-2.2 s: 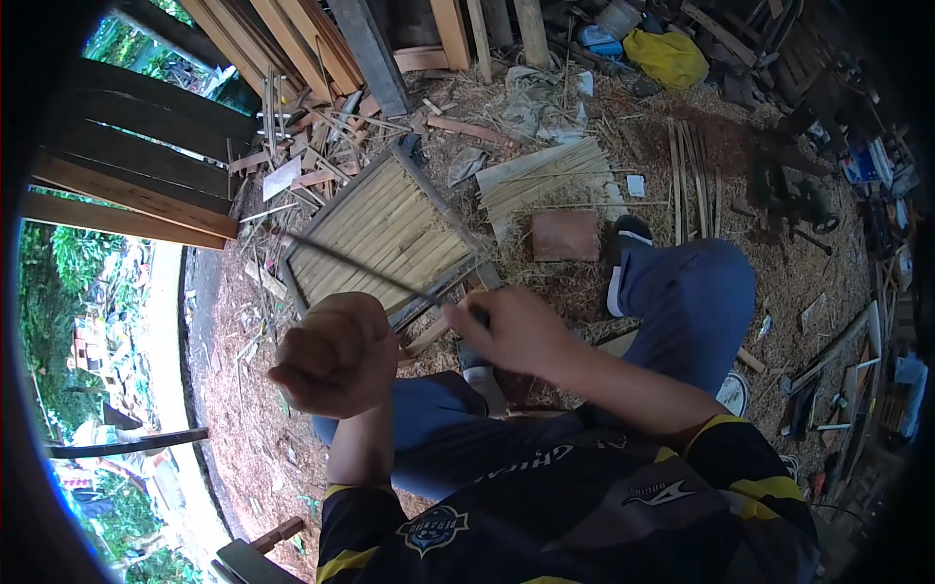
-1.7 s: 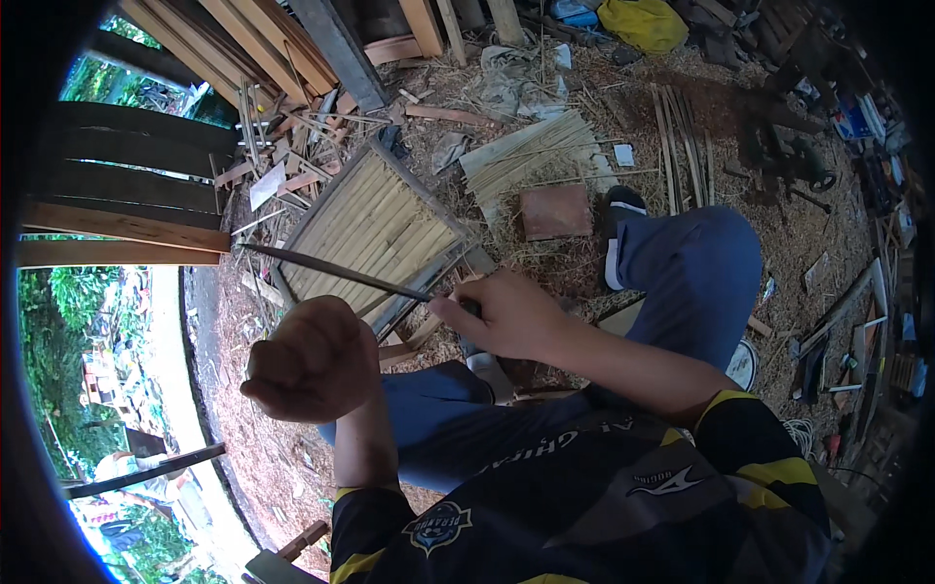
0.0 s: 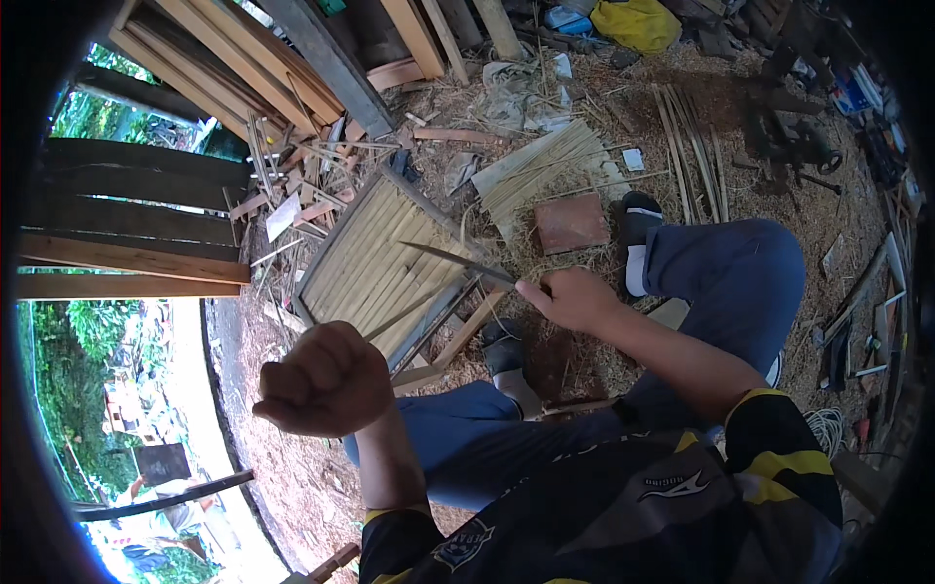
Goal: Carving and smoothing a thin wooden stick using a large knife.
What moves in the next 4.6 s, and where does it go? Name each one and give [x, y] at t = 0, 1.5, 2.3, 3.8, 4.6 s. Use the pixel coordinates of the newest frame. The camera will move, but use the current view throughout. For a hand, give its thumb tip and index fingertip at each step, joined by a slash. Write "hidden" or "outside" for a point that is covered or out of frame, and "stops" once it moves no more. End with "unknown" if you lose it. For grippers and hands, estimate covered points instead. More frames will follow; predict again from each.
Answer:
large knife with black handle: [479, 269] [409, 290] [485, 272] [427, 292] [480, 264]
thin wooden stick: [397, 317] [384, 331] [378, 329] [391, 343] [388, 324]
left hand: [246, 407]/[303, 394] [260, 392]/[291, 359] [246, 383]/[277, 347] [274, 426]/[332, 415] [246, 396]/[298, 392]
right hand: [518, 292]/[548, 306] [480, 308]/[503, 318] [516, 289]/[542, 303] [474, 318]/[493, 324] [504, 289]/[534, 303]

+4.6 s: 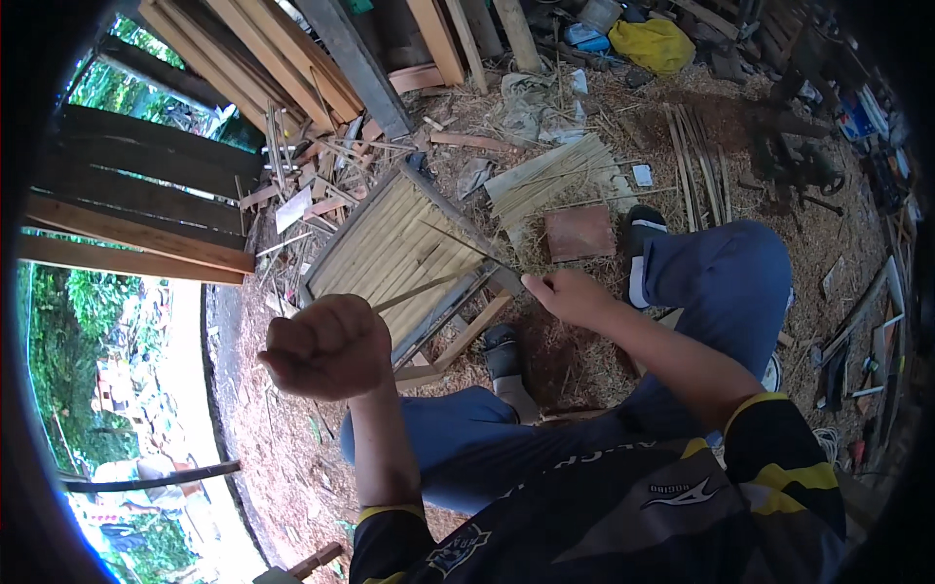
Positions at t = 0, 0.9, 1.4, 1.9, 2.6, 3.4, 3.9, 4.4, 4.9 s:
large knife with black handle: [491, 260] [395, 279] [417, 275] [440, 273] [486, 258] [467, 273] [493, 267] [486, 270] [468, 268]
thin wooden stick: [406, 296] [405, 290] [401, 298] [403, 302] [407, 306] [400, 304] [398, 305] [393, 314] [383, 311]
left hand: [253, 357]/[307, 359] [269, 344]/[323, 333] [259, 384]/[323, 375] [273, 398]/[338, 376] [276, 394]/[336, 378] [253, 363]/[310, 364] [256, 367]/[311, 362] [264, 377]/[319, 365] [261, 361]/[316, 349]
right hand: [513, 285]/[541, 303] [465, 305]/[489, 321] [472, 303]/[494, 315] [484, 297]/[509, 313] [514, 286]/[536, 302] stops

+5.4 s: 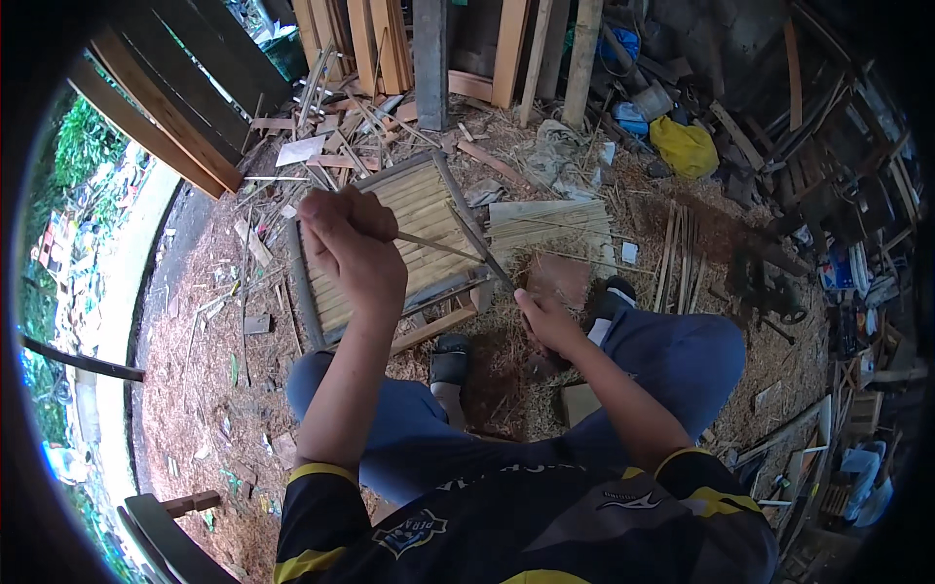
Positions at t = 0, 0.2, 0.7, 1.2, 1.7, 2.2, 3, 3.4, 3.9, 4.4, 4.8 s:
large knife with black handle: [491, 261] [447, 242] [495, 257] [471, 256] [548, 246] [626, 216] [891, 320] hidden [727, 114] [579, 135] [602, 175]
thin wooden stick: [418, 241] [414, 235] [420, 225] [399, 243] [366, 229] [337, 250] [695, 331] [664, 435] [669, 245] [593, 171] [634, 162]
left hand: [304, 196]/[342, 216] [314, 177]/[353, 203] [312, 154]/[348, 176] [307, 157]/[345, 180] [243, 205]/[286, 215] [197, 301]/[229, 290] [559, 402]/[566, 338] [666, 445]/[664, 462] [661, 262]/[684, 263] [598, 164]/[608, 177] [635, 182]/[641, 196]
right hand: [516, 287]/[526, 322] [485, 277]/[496, 307] [510, 280]/[517, 309] [504, 290]/[511, 317] [536, 262]/[536, 289] [587, 187]/[569, 202] [837, 275]/[839, 297] [892, 369]/[853, 381] [753, 239]/[775, 233] [645, 171]/[661, 166] [657, 190]/[673, 183]

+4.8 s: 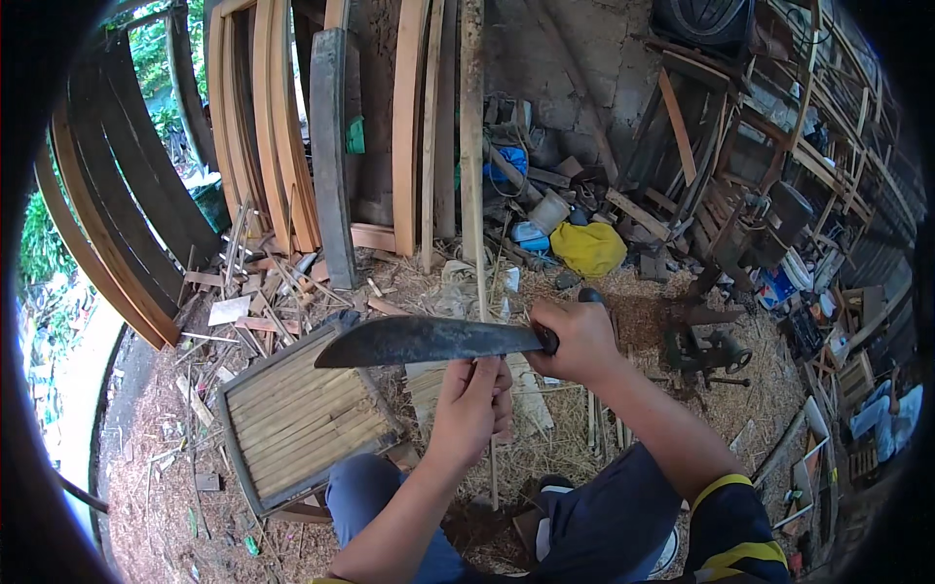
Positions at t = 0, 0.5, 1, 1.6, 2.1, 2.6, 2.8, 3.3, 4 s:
large knife with black handle: [465, 339] [483, 316] [465, 355] [455, 355] [507, 239] [464, 301] [474, 318] [482, 317] [489, 269]
thin wooden stick: [484, 324] [496, 340] [478, 370] [455, 394] [464, 396] [449, 390] [455, 392] [464, 408] [460, 396]
left hand: [487, 345]/[498, 356] [495, 346]/[510, 355] [481, 369]/[495, 383] [459, 387]/[470, 401] [460, 387]/[469, 403] [450, 376]/[460, 390] [456, 383]/[467, 395] [464, 396]/[473, 411] [459, 387]/[470, 399]
right hand: [525, 336]/[541, 324] [542, 319]/[550, 309] [531, 332]/[542, 324] [521, 338]/[531, 328] [542, 288]/[553, 281] [512, 329]/[523, 319] [519, 321]/[530, 316] [533, 312]/[542, 302] [524, 324]/[537, 316]

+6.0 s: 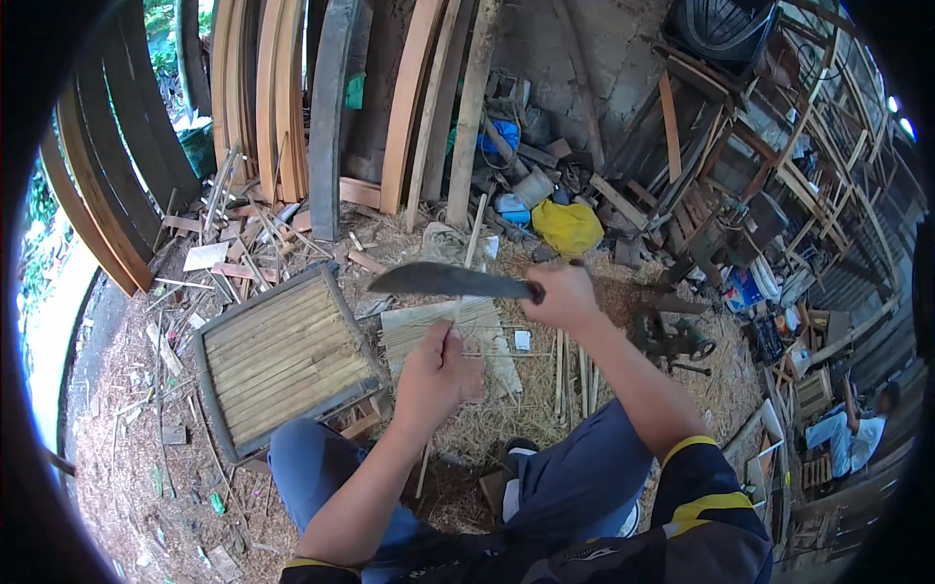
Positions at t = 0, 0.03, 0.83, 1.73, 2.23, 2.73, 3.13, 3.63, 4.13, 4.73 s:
large knife with black handle: [473, 283] [483, 271] [454, 264] [500, 243] [503, 234] [464, 309] [494, 249] [548, 213] [465, 270] [468, 263]
thin wooden stick: [451, 336] [449, 337] [434, 324] [464, 341] [459, 335] [447, 336] [453, 335] [463, 329] [461, 314] [463, 312]
left hand: [458, 331]/[459, 334] [457, 329]/[457, 331] [440, 316]/[439, 315] [467, 332]/[464, 336] [460, 327]/[457, 322] [454, 326]/[452, 325] [458, 326]/[457, 325] [459, 319]/[470, 330] [461, 305]/[471, 321] [463, 303]/[473, 320]
right hand: [526, 276]/[539, 272] [525, 275]/[538, 271] [503, 291]/[519, 286] [534, 265]/[543, 257] [529, 279]/[538, 271] [515, 301]/[524, 293] [526, 279]/[539, 276] [542, 257]/[553, 261] [513, 288]/[528, 282] [515, 287]/[530, 278]

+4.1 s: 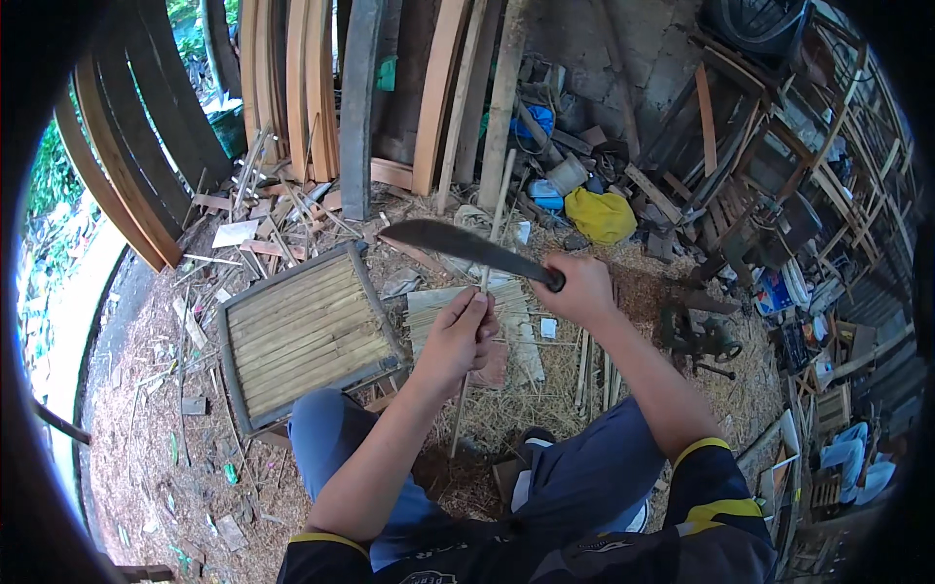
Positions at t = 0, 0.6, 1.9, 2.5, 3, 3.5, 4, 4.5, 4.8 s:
large knife with black handle: [489, 255] [493, 249] [565, 203] [494, 283] [561, 183] [486, 279] [496, 254] [523, 227] [518, 258]
thin wooden stick: [481, 299] [483, 297] [481, 301] [483, 298] [486, 297] [496, 282] [498, 285] [506, 288] [511, 294]
left hand: [481, 290]/[491, 307] [484, 288]/[493, 307] [485, 291]/[495, 312] [487, 288]/[494, 306] [491, 292]/[497, 312] [495, 283]/[505, 301] [497, 285]/[508, 305] [507, 286]/[516, 304] [511, 291]/[520, 311]
right hand: [537, 276]/[553, 271] [539, 275]/[555, 267] [573, 246]/[585, 247] [538, 274]/[550, 265] [571, 241]/[583, 237] [536, 277]/[548, 271] [541, 276]/[553, 269] [546, 274]/[558, 269] [550, 273]/[561, 265]

